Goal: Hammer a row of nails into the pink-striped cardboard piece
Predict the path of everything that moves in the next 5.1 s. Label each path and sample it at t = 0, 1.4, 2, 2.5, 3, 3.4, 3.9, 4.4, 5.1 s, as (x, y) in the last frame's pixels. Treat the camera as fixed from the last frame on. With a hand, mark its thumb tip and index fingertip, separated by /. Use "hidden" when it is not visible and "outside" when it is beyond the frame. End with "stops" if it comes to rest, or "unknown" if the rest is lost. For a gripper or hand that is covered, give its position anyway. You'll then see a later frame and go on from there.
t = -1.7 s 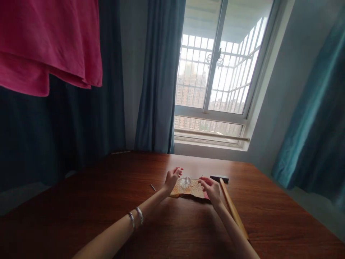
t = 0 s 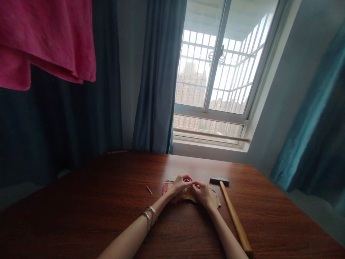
wooden-handled hammer: (227, 200) (228, 193) (213, 194) stops
right hand: (193, 185)/(190, 184) (225, 187)/(224, 192) (211, 189)/(209, 194) (210, 190)/(208, 197) stops

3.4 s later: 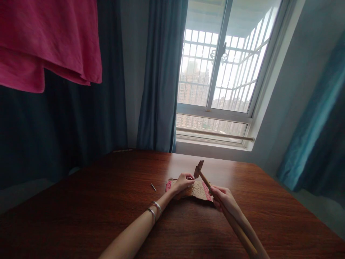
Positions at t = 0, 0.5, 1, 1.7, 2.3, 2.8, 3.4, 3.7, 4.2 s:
wooden-handled hammer: (213, 191) (214, 192) (212, 192) (212, 192) (220, 189) (228, 195) stops
left hand: (194, 181)/(195, 181) (194, 182)/(195, 181) (194, 182)/(195, 181) (194, 181)/(195, 181) (194, 182)/(194, 181) (190, 170)/(194, 176) (186, 168)/(193, 174) (187, 168)/(192, 172) (165, 178)/(163, 179)
right hand: (212, 187)/(210, 194) (212, 187)/(210, 194) (211, 187)/(210, 195) (211, 186)/(209, 194) (217, 187)/(215, 184) (225, 193)/(224, 189) (225, 196)/(223, 192) (224, 196)/(224, 193) (226, 190)/(225, 188)

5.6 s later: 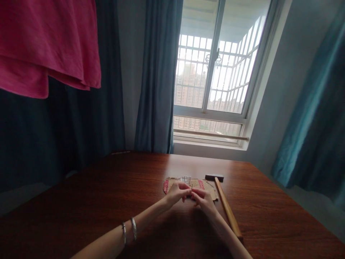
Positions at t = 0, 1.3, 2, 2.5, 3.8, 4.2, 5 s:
wooden-handled hammer: (222, 195) (222, 195) (222, 195) (222, 195) hidden (210, 186) (208, 187)
small metal nail: (191, 189) (193, 178) (191, 180) stops
left hand: (192, 190)/(191, 193) (183, 165)/(187, 168) (191, 174)/(191, 172) (192, 179)/(192, 178) stops
right hand: (193, 193)/(189, 193) (193, 176)/(192, 178) (193, 179)/(190, 180) (193, 181)/(191, 182) unknown

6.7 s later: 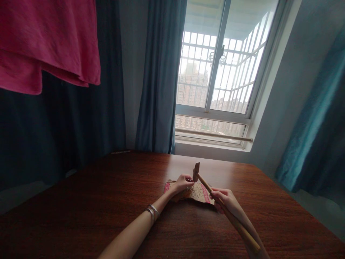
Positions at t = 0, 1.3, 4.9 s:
wooden-handled hammer: (212, 193) (216, 193) (224, 195)
left hand: (194, 183)/(194, 183) (194, 183)/(194, 183) (181, 192)/(184, 188)
right hand: (213, 191)/(209, 193) (215, 193)/(209, 188) (196, 192)/(194, 186)

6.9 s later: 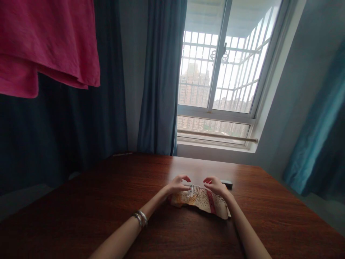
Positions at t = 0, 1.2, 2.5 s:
wooden-handled hammer: (230, 201) (230, 193) (207, 200)
right hand: (207, 185)/(204, 184) (226, 188)/(223, 189) (206, 196)/(202, 199)

